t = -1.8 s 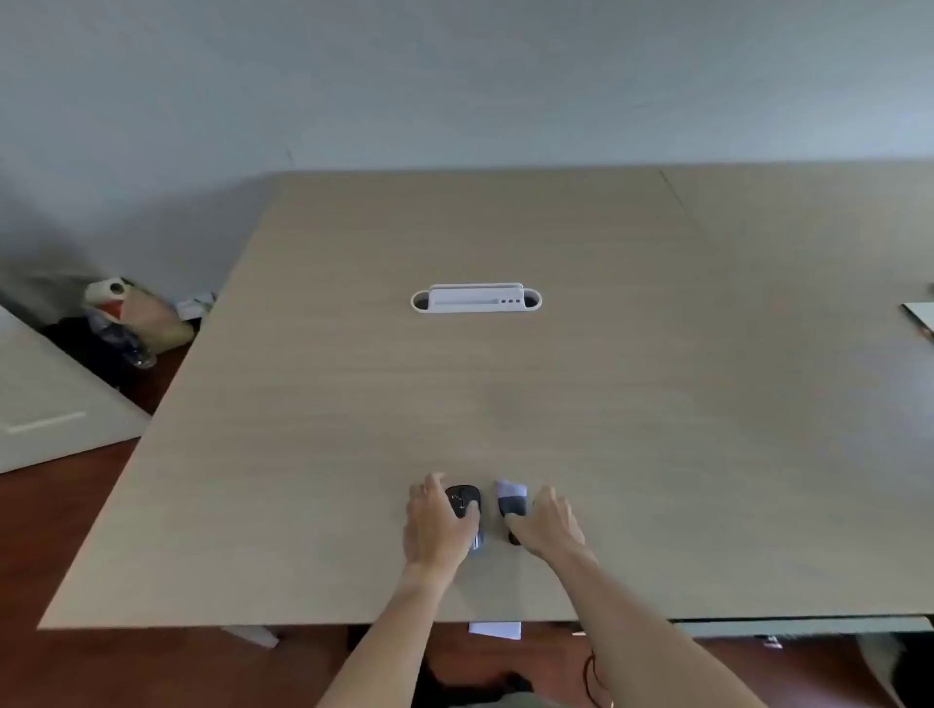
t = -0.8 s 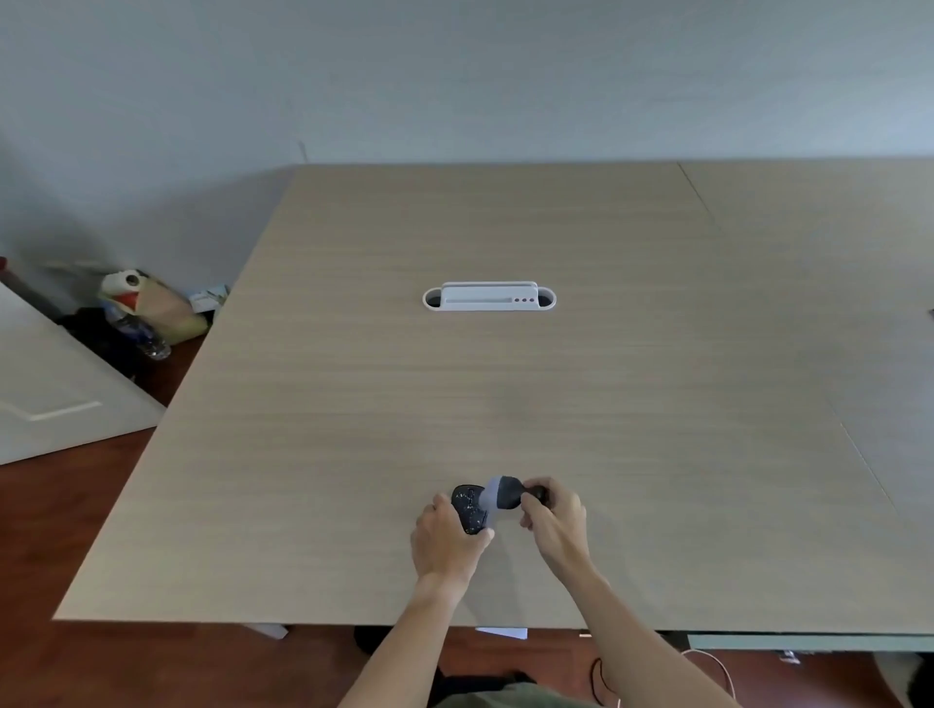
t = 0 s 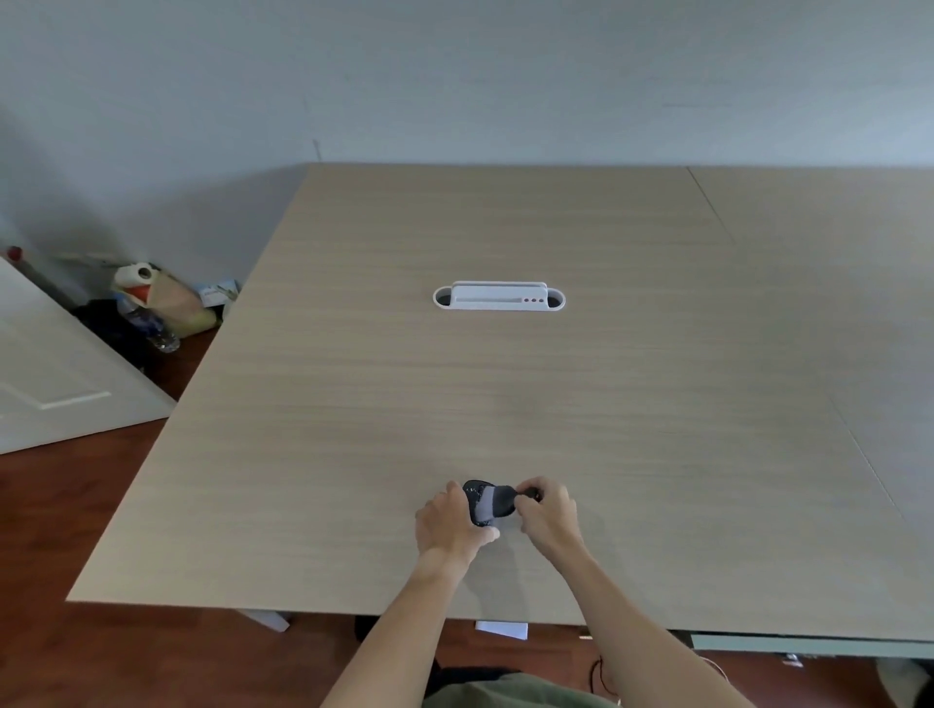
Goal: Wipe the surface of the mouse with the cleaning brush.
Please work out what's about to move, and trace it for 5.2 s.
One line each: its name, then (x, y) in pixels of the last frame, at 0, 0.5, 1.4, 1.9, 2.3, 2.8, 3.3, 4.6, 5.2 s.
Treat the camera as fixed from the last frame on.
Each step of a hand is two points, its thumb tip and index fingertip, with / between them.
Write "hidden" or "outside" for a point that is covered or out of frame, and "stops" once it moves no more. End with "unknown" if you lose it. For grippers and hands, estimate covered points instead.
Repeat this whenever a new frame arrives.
black cleaning brush with pale bristles: (505, 501) (526, 488) (526, 492) (506, 483) (516, 485) (494, 482) (509, 477) (487, 487) (503, 489)
left hand: (494, 528)/(458, 503) (489, 528)/(462, 503) (468, 532)/(466, 498) (471, 535)/(462, 492) (470, 534)/(459, 494) (473, 533)/(462, 494) (472, 534)/(459, 496) (471, 538)/(454, 481) (470, 537)/(454, 488)
right hand: (526, 503)/(515, 494) (542, 493)/(534, 485) (538, 494)/(530, 489) (523, 487)/(518, 481) (531, 490)/(524, 484) (510, 487)/(508, 482) (520, 480)/(516, 476) (503, 490)/(500, 490) (518, 490)/(516, 494)

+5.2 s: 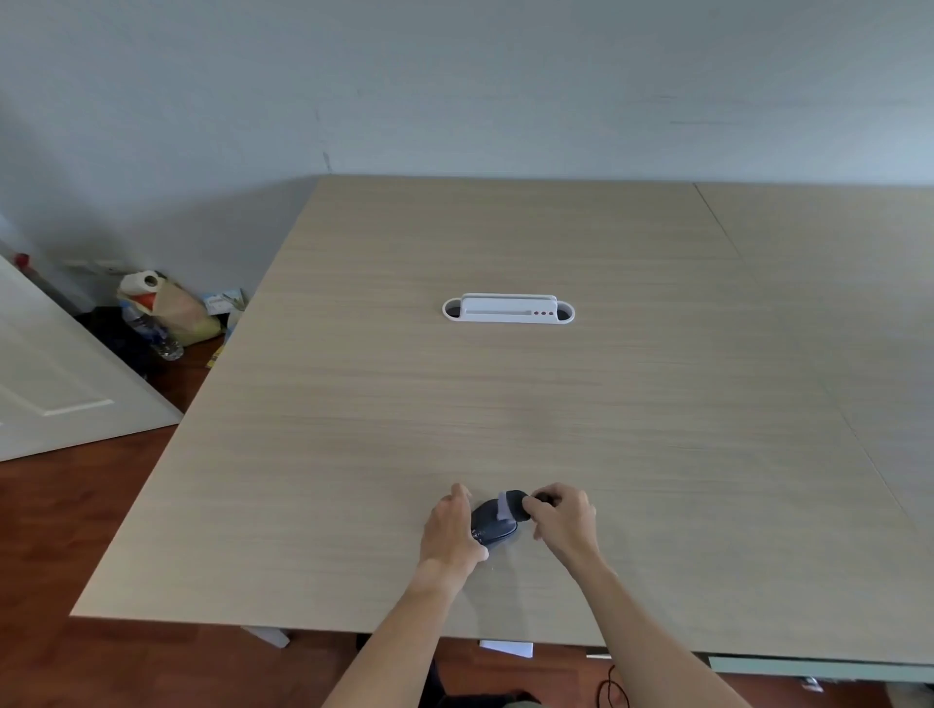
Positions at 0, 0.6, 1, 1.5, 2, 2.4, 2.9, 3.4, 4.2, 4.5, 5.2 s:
black cleaning brush with pale bristles: (518, 505) (512, 503) (498, 516) (506, 509) (521, 514) (505, 518) (525, 486) (513, 490) (515, 504) (517, 511) (536, 519)
left hand: (485, 554)/(468, 503) (482, 544)/(465, 508) (491, 544)/(474, 500) (478, 552)/(476, 505) (473, 556)/(483, 497) (487, 557)/(480, 496) (494, 555)/(476, 497) (496, 555)/(476, 497) (501, 559)/(472, 506) (500, 560)/(468, 509) (469, 557)/(490, 498)
right hand: (533, 506)/(531, 510) (530, 504)/(526, 508) (520, 516)/(514, 522) (524, 507)/(518, 508) (532, 511)/(530, 513) (519, 518)/(520, 520) (537, 490)/(533, 490) (527, 494)/(525, 492) (526, 504)/(525, 503) (530, 512)/(527, 512) (542, 521)/(541, 520)

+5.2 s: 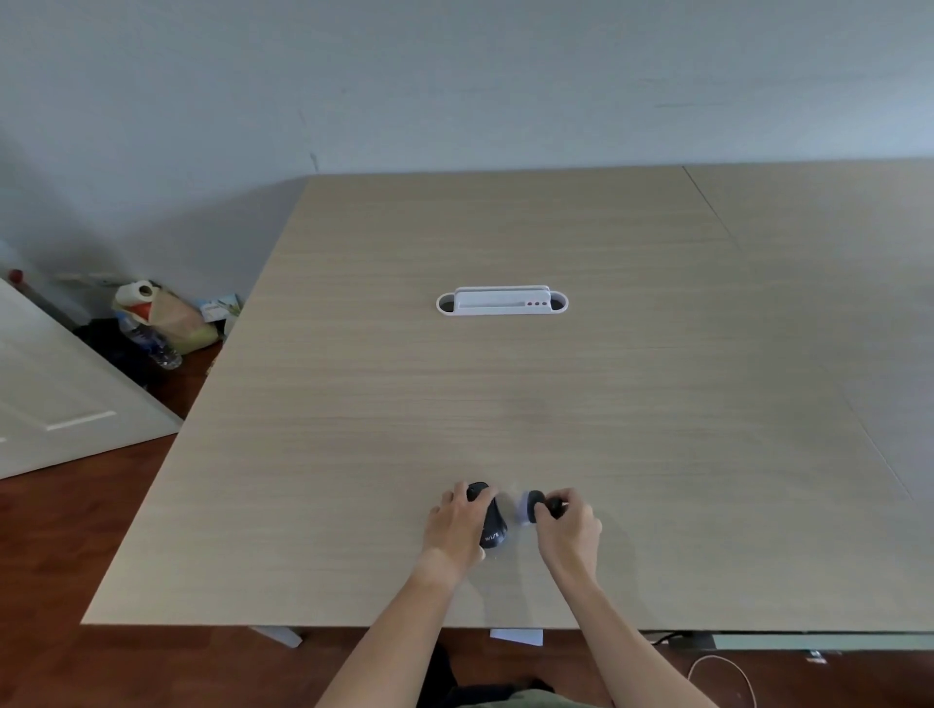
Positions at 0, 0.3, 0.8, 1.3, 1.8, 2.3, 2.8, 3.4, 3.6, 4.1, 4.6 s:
black cleaning brush with pale bristles: (536, 507) (520, 512) (513, 508) (507, 501) (522, 485) (505, 504) (503, 494) (502, 503) (486, 505) (510, 505) (513, 482)
left hand: (471, 547)/(489, 488) (462, 537)/(482, 485) (466, 531)/(476, 495) (458, 526)/(472, 497) (455, 522)/(468, 499) (464, 529)/(468, 499) (455, 530)/(456, 499) (449, 531)/(460, 499) (451, 531)/(460, 498) (450, 528)/(456, 499) (449, 530)/(452, 503)
right hand: (542, 508)/(541, 507) (530, 511)/(530, 510) (527, 510)/(527, 507) (523, 500)/(522, 499) (530, 482)/(529, 483) (517, 498)/(518, 497) (513, 495)/(514, 493) (529, 515)/(518, 503) (499, 525)/(505, 517) (517, 501)/(519, 502) (518, 486)/(520, 489)

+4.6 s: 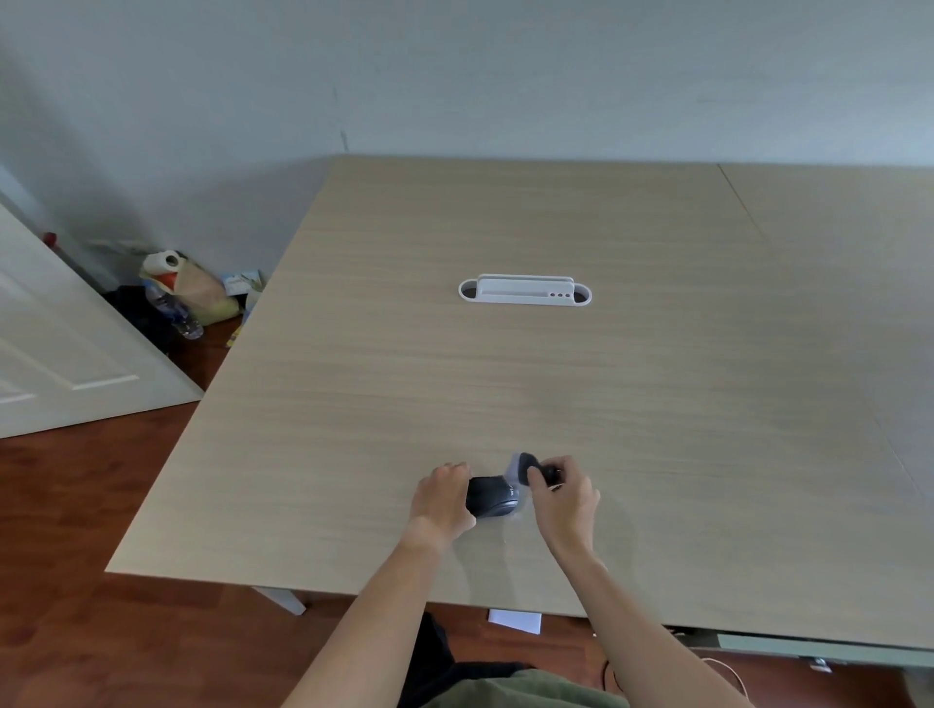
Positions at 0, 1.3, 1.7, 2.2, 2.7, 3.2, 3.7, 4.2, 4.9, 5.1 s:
black cleaning brush with pale bristles: (528, 469) (515, 486) (534, 478) (529, 490) (521, 493) (527, 476) (491, 486) (492, 471) (501, 457) (487, 471)
left hand: (462, 511)/(465, 485) (455, 510)/(478, 472) (519, 521)/(463, 471) (514, 519)/(478, 465) (507, 533)/(476, 473) (508, 529)/(458, 472) (507, 532)/(463, 499) (508, 531)/(476, 512) stops
right hand: (533, 473)/(535, 476) (531, 488)/(533, 488) (543, 484)/(544, 485) (544, 495)/(543, 494) (538, 495)/(539, 496) (543, 478)/(540, 480) (512, 483)/(505, 483) (512, 467)/(507, 465) (513, 458)/(509, 458) (503, 465)/(502, 464)

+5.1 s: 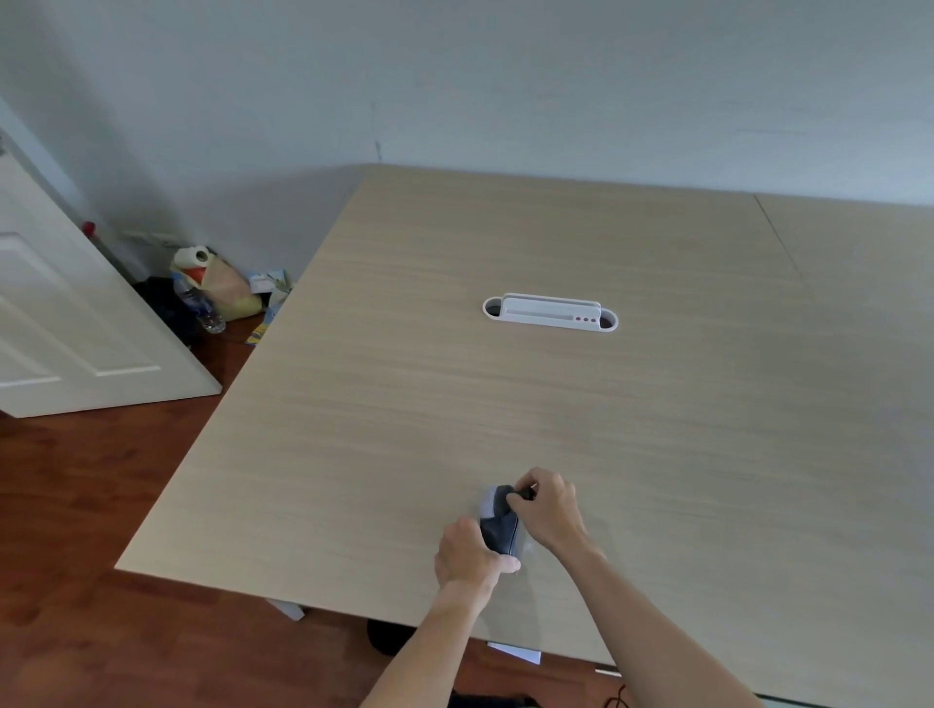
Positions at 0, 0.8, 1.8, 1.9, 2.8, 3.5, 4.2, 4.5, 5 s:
black cleaning brush with pale bristles: (504, 499) (513, 506) (521, 488) (525, 486) (544, 510) (546, 510) (519, 499) (522, 493) (535, 484)
left hand: (528, 564)/(492, 547) (522, 566)/(488, 555) (521, 566)/(496, 561) (521, 566)/(495, 560) (521, 564)/(488, 542) (508, 558)/(487, 520) (510, 562)/(483, 521) stops
right hand: (520, 495)/(519, 493) (530, 508)/(531, 508) (529, 492)/(526, 494) (535, 490)/(533, 492) (551, 514)/(552, 517) (551, 513)/(552, 514) (533, 502)/(530, 503) (523, 497)/(527, 495) (547, 494)/(542, 494)

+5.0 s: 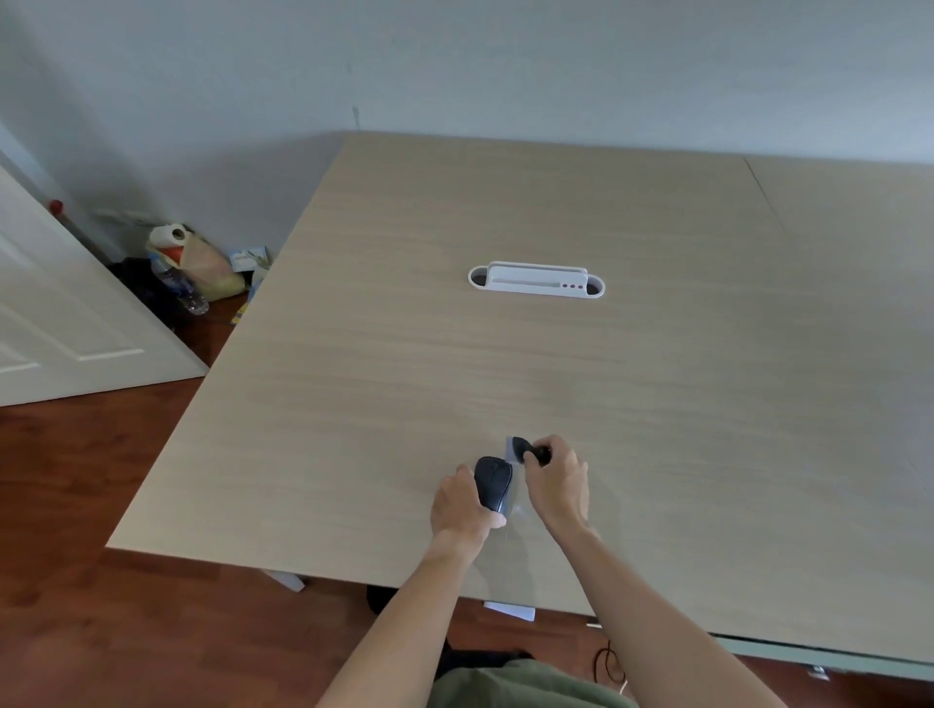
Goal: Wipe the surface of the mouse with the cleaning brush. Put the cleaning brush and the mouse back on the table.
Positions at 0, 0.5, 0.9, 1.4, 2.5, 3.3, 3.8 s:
black cleaning brush with pale bristles: (522, 450) (518, 457) (523, 452) (493, 472) (511, 450) (562, 477) (552, 493)
left hand: (506, 522)/(475, 486) (506, 527)/(484, 500) (508, 528)/(484, 505) (509, 524)/(482, 498) (509, 525)/(485, 507) (507, 515)/(482, 470) (515, 514)/(480, 471)
right hand: (534, 459)/(530, 458) (534, 464)/(529, 461) (534, 464)/(532, 464) (507, 464)/(506, 469) (521, 446)/(522, 450) (569, 504)/(564, 480) (550, 529)/(552, 514)

